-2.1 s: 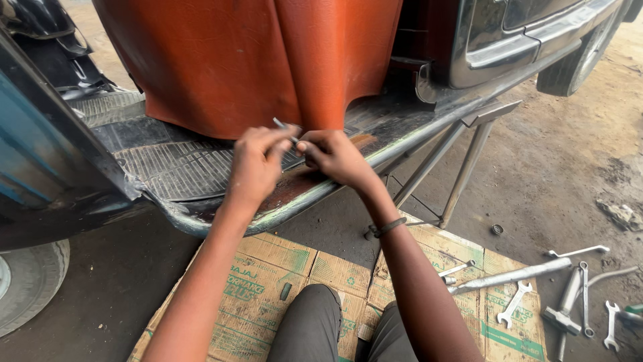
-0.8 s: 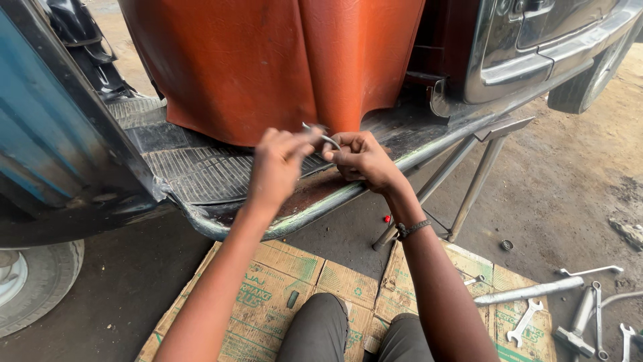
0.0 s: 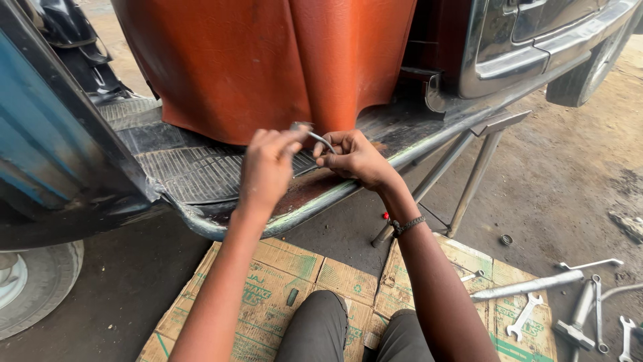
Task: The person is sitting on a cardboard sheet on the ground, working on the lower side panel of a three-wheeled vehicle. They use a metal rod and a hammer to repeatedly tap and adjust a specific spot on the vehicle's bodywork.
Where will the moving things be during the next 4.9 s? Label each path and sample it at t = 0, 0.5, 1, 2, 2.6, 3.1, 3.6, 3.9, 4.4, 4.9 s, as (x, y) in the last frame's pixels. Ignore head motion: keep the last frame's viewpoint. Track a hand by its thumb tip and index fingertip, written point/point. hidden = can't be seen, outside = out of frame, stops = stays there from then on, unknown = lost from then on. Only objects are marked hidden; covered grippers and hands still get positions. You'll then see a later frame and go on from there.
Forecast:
flat metal file: (294, 137) (298, 151) (275, 125) (300, 140) (308, 144) (303, 131) (298, 124) (302, 130) (301, 125) (298, 123)
left hand: (298, 144)/(304, 127) (292, 158)/(306, 148) (281, 133)/(276, 106) (294, 146)/(308, 126) (302, 149)/(318, 136) (288, 143)/(312, 119) (285, 136)/(308, 114) (284, 146)/(312, 121) (287, 141)/(308, 115) (288, 134)/(308, 114)

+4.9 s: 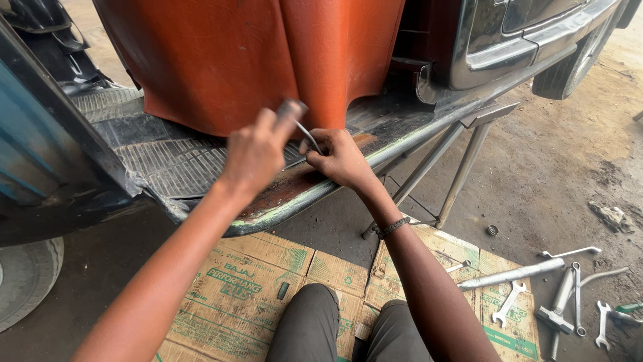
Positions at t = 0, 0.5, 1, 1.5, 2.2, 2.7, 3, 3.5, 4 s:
thin bent metal rod: (311, 139) (309, 135) (317, 125) (321, 121) (298, 127) (308, 136) (303, 134) (306, 136) (308, 131)
flat metal file: (287, 115) (279, 110) (287, 113) (282, 106) (257, 89) (298, 130) (292, 125) (294, 125) (285, 112)
left hand: (276, 126)/(297, 105) (273, 124)/(288, 100) (272, 131)/(296, 102) (269, 124)/(286, 92) (258, 102)/(254, 79) (281, 139)/(301, 126) (285, 135)/(295, 124) (288, 139)/(295, 132) (280, 126)/(289, 111)
right hand: (312, 157)/(308, 155) (310, 156)/(303, 154) (313, 149)/(307, 145) (317, 144)/(315, 142) (298, 132)/(290, 154) (299, 144)/(299, 154) (302, 149)/(295, 157) stops

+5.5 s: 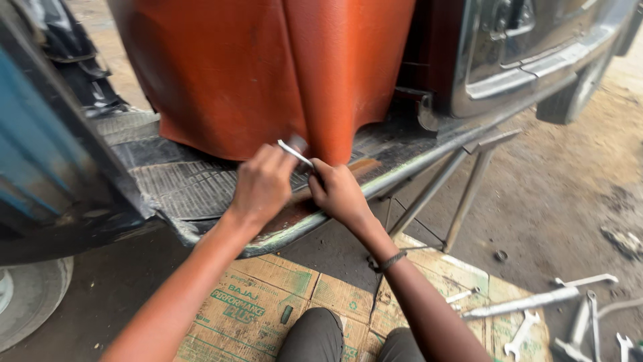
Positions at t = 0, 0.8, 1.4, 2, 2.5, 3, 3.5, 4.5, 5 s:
flat metal file: (291, 150) (285, 138) (286, 144) (298, 149) (285, 131) (288, 142) (302, 156) (290, 143) (306, 153)
left hand: (285, 162)/(293, 154) (279, 146)/(290, 130) (280, 154)/(291, 142) (287, 167)/(300, 147) (280, 149)/(285, 130) (286, 154)/(291, 136) (300, 169)/(306, 159) (290, 157)/(293, 143) (296, 169)/(307, 151)
right hand: (310, 175)/(312, 173) (313, 176)/(315, 172) (312, 176)/(316, 176) (317, 175)/(318, 175) (319, 178)/(325, 178) (313, 174)/(322, 181) (318, 175)/(316, 169) (321, 166)/(321, 167) (322, 168)/(321, 166)

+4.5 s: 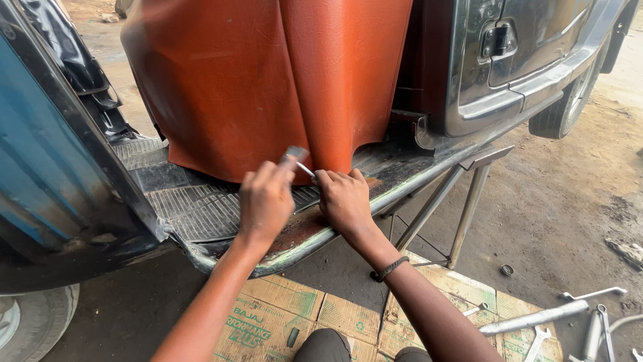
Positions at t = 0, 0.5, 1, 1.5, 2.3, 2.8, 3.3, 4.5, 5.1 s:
flat metal file: (290, 160) (305, 168) (302, 165) (275, 150) (302, 164) (282, 156) (277, 151) (314, 173) (293, 160)
left hand: (291, 173)/(293, 160) (296, 185)/(307, 167) (300, 186)/(307, 177) (277, 168)/(273, 137) (299, 184)/(314, 170) (286, 178)/(288, 151) (277, 171)/(274, 142) (308, 189)/(318, 166) (288, 175)/(295, 154)

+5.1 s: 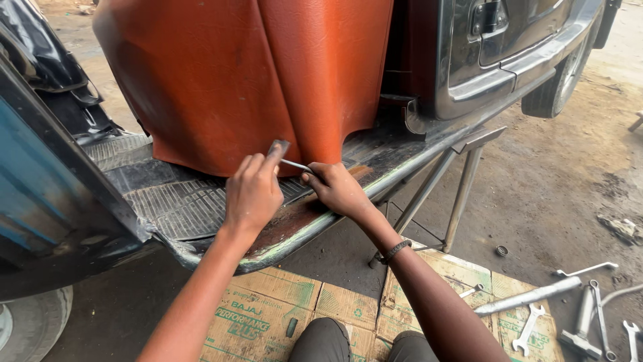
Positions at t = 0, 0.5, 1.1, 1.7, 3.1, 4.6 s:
flat metal file: (276, 153) (280, 154) (278, 151) (300, 166) (286, 154) (300, 163)
left hand: (272, 168)/(279, 146) (279, 171)/(286, 148) (277, 167)/(287, 147) (287, 182)/(310, 163) (279, 170)/(294, 148) (284, 177)/(309, 152)
right hand: (305, 176)/(310, 181) (315, 174)/(313, 166) (314, 176)/(310, 172) stops

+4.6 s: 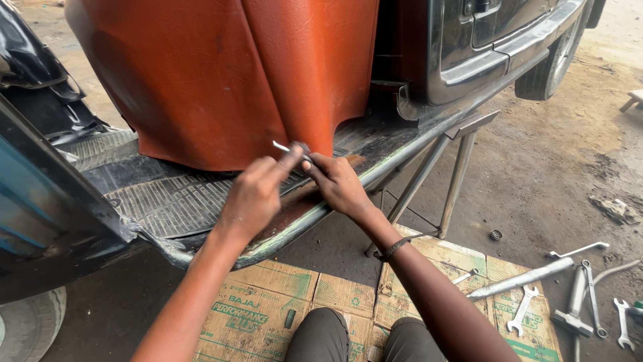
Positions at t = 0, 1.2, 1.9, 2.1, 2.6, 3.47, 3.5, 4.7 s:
thin bent metal rod: (304, 158) (306, 157) (298, 166) (296, 168) (301, 165) (296, 158) (295, 157) (280, 166)
flat metal file: (293, 155) (245, 142) (256, 143) (271, 150) (281, 153) (294, 163) (291, 162) (257, 147)
left hand: (277, 170)/(302, 144) (247, 155)/(253, 136) (257, 155)/(250, 125) (271, 162)/(273, 134) (277, 171)/(285, 147) (281, 180)/(295, 155) (278, 178)/(293, 154) (255, 160)/(261, 136)
right hand: (303, 163)/(304, 165) (307, 164)/(301, 181) (297, 176)/(299, 171) (297, 178)/(299, 173) (300, 173)/(303, 168) (311, 172)/(309, 169) (311, 172)/(308, 167) (289, 176)/(284, 164)

